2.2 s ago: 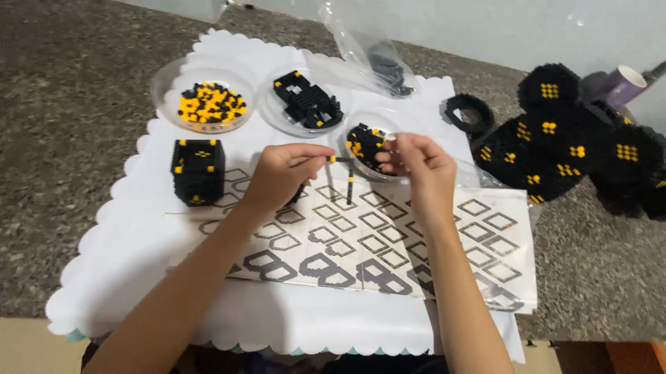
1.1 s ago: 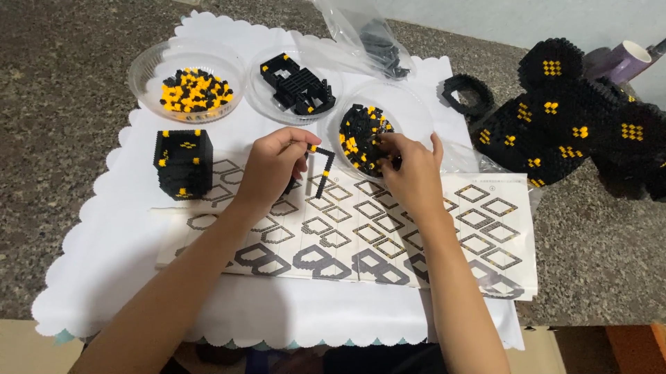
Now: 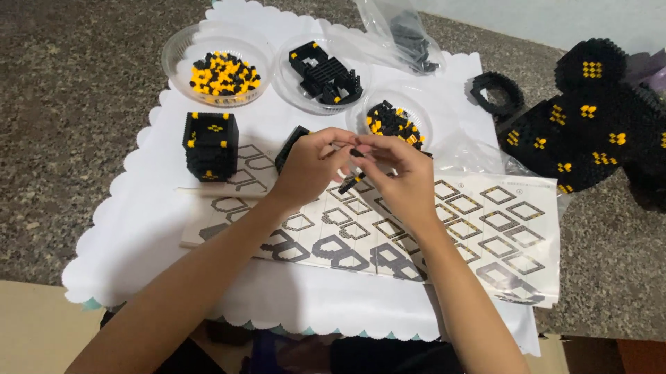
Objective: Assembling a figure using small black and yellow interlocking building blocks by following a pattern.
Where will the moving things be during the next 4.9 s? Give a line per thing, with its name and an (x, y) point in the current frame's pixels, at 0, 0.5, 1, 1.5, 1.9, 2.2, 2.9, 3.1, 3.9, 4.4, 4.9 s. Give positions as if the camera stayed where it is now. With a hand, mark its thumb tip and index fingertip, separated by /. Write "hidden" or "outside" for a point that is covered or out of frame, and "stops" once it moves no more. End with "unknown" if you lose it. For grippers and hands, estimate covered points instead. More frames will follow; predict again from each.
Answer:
L-shaped black and yellow block strip: (361, 173) (369, 171) (368, 157) (370, 155) (368, 156) (368, 154) (368, 156) (370, 159) (372, 154) (371, 164) (347, 191)
small white mallet: (229, 193) (229, 193) (229, 193) (229, 193) (229, 193) (229, 193) (229, 193) (229, 193) (229, 193) (229, 193) (246, 203)
tiny black brick: (356, 153) (363, 138) (358, 147) (355, 144) (356, 148) (357, 147) (357, 148) (357, 147) (359, 147) hidden hidden
left hand: (347, 151)/(357, 143) (359, 155)/(364, 144) (353, 152)/(354, 145) (349, 147)/(351, 138) (349, 147)/(352, 140) (349, 145)/(351, 141) (347, 149)/(352, 142) (352, 147)/(356, 142) (354, 146)/(358, 142) (349, 154)/(352, 146) (244, 202)/(241, 196)
right hand: (352, 160)/(359, 139) (362, 157)/(368, 133) (357, 160)/(367, 132) (364, 157)/(363, 143) (364, 159)/(363, 144) (364, 159)/(361, 144) (361, 159)/(364, 139) (364, 158)/(364, 138) (369, 156)/(366, 138) (365, 161)/(362, 140) (332, 199)/(328, 181)

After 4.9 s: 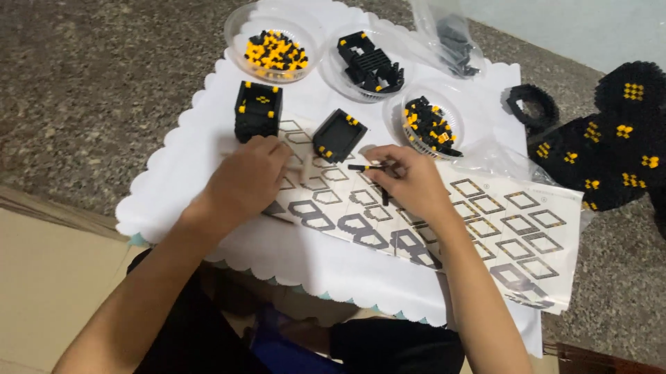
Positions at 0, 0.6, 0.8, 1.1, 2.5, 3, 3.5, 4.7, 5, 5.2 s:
small white mallet: (288, 166) (361, 163) (368, 149) (364, 156) (289, 166) (289, 166) (289, 166) (294, 164) (324, 160) (357, 139)
left hand: (284, 167)/(282, 161) (352, 163)/(351, 168) (359, 151)/(359, 157) (346, 168)/(355, 164) unknown
right hand: (367, 175)/(365, 158) (377, 177)/(372, 161) (378, 177)/(373, 161) (378, 175)/(371, 157) (378, 172)/(378, 164) (378, 169)/(372, 156) (380, 169)/(376, 157) (380, 158)/(377, 144) (376, 173)/(372, 153) (376, 174)/(373, 154)

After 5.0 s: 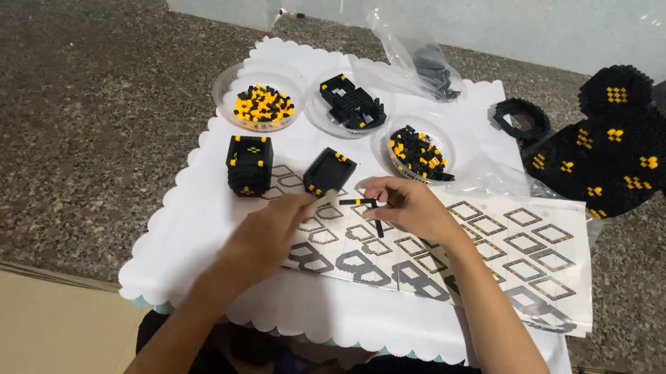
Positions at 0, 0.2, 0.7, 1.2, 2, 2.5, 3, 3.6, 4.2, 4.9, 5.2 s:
L-shaped black and yellow block strip: (373, 203) (372, 203) (372, 202) (371, 203) (375, 190) (390, 165) (395, 163) (377, 141) (379, 143) (386, 145) (394, 156)
small white mallet: (311, 208) (340, 185) (337, 177) (343, 195) (285, 202) (244, 207) stops
left hand: (301, 212)/(310, 206) (333, 199)/(337, 188) (325, 189)/(337, 172) (329, 205)/(340, 198) (333, 188)/(336, 179) (366, 162)/(372, 154) (366, 162)/(373, 150) (342, 132)/(347, 128) (347, 132)/(350, 128) (357, 149)/(358, 138) (364, 157)/(367, 146)
right hand: (366, 213)/(360, 193) (366, 214)/(361, 194) (366, 219)/(361, 195) (365, 219)/(363, 194) (375, 195)/(369, 175) (389, 167)/(391, 153) (404, 160)/(397, 154) (420, 148)/(418, 146) (410, 172)/(423, 148) (413, 170)/(416, 164) (422, 157)/(423, 154)

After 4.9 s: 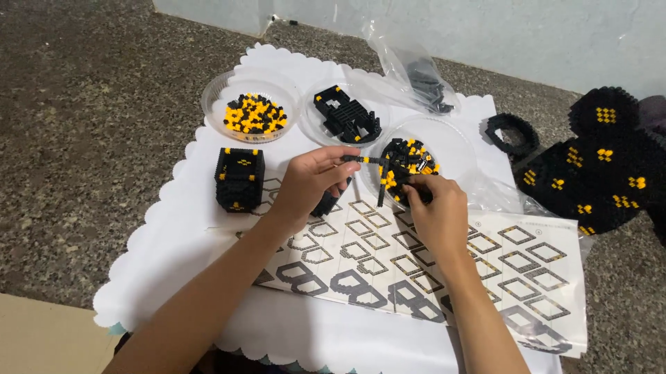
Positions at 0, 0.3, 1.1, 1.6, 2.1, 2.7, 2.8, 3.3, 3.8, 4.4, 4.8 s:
L-shaped black and yellow block strip: (383, 163) (391, 174) (394, 182) (382, 185) (393, 183) (399, 179) (400, 179) (401, 177) (397, 181) stops
tiny black brick: hidden (416, 170) hidden hidden (356, 158) (353, 149) (353, 149) (360, 164) (370, 175) stops
left hand: (354, 167)/(354, 154) (361, 175)/(363, 163) (369, 183)/(371, 172) (370, 184)/(374, 164) (351, 161)/(352, 152) (343, 155)/(349, 147) (344, 155)/(350, 147) (359, 173)/(362, 155) (372, 185)/(374, 165) (368, 180)/(371, 165) (368, 180)/(371, 165)
right hand: (409, 186)/(412, 180) (419, 175)/(420, 172) (403, 177)/(395, 175) (383, 187)/(378, 180) (396, 180)/(391, 173) (403, 177)/(398, 167) (403, 177)/(398, 166) (399, 182)/(400, 169) (391, 183)/(392, 172) stops

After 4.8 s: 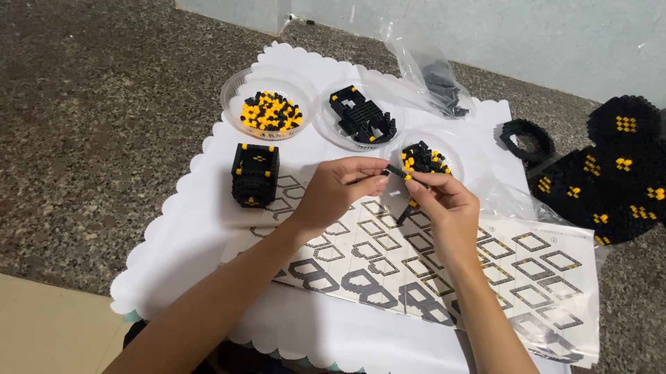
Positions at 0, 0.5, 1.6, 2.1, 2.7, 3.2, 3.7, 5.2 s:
L-shaped black and yellow block strip: (412, 182) (411, 183) (409, 187) (406, 189) (384, 225) stops
small white mallet: (260, 226) (260, 226) (260, 226) (260, 226) (294, 231) (358, 218) (355, 231) (402, 247)
left hand: (385, 180)/(388, 166) (386, 180)/(387, 166) (380, 183)/(381, 174) (374, 183)/(378, 178) (281, 232)/(280, 226) (337, 217)/(337, 213) (333, 237)/(340, 230) (382, 242)/(381, 249)
right hand: (409, 184)/(411, 175) (407, 186)/(410, 178) (404, 191)/(406, 181) (400, 192)/(401, 181) (376, 221)/(371, 209) (386, 271)/(374, 207) (383, 272)/(372, 207) (382, 271)/(383, 190)

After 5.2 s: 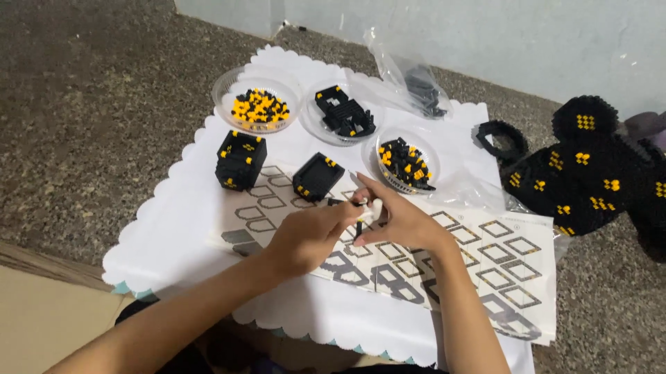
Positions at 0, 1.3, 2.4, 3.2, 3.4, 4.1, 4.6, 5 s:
L-shaped black and yellow block strip: (359, 210) (359, 205) (361, 204) (361, 203) (362, 198) (388, 165) stops
small white mallet: (359, 214) (325, 202) (330, 187) (277, 203) (218, 217) stops
left hand: (351, 219)/(351, 226) (318, 204)/(317, 204) (317, 195)/(318, 203) (274, 207)/(273, 202) (331, 167)/(329, 163) (348, 157)/(355, 158) stops
right hand: (353, 248)/(358, 177) (356, 244)/(362, 178) (356, 246)/(361, 177) (354, 207)/(350, 183) (361, 198)/(354, 178) (402, 164)/(402, 151) (400, 167)/(398, 158) (401, 168)/(399, 158)

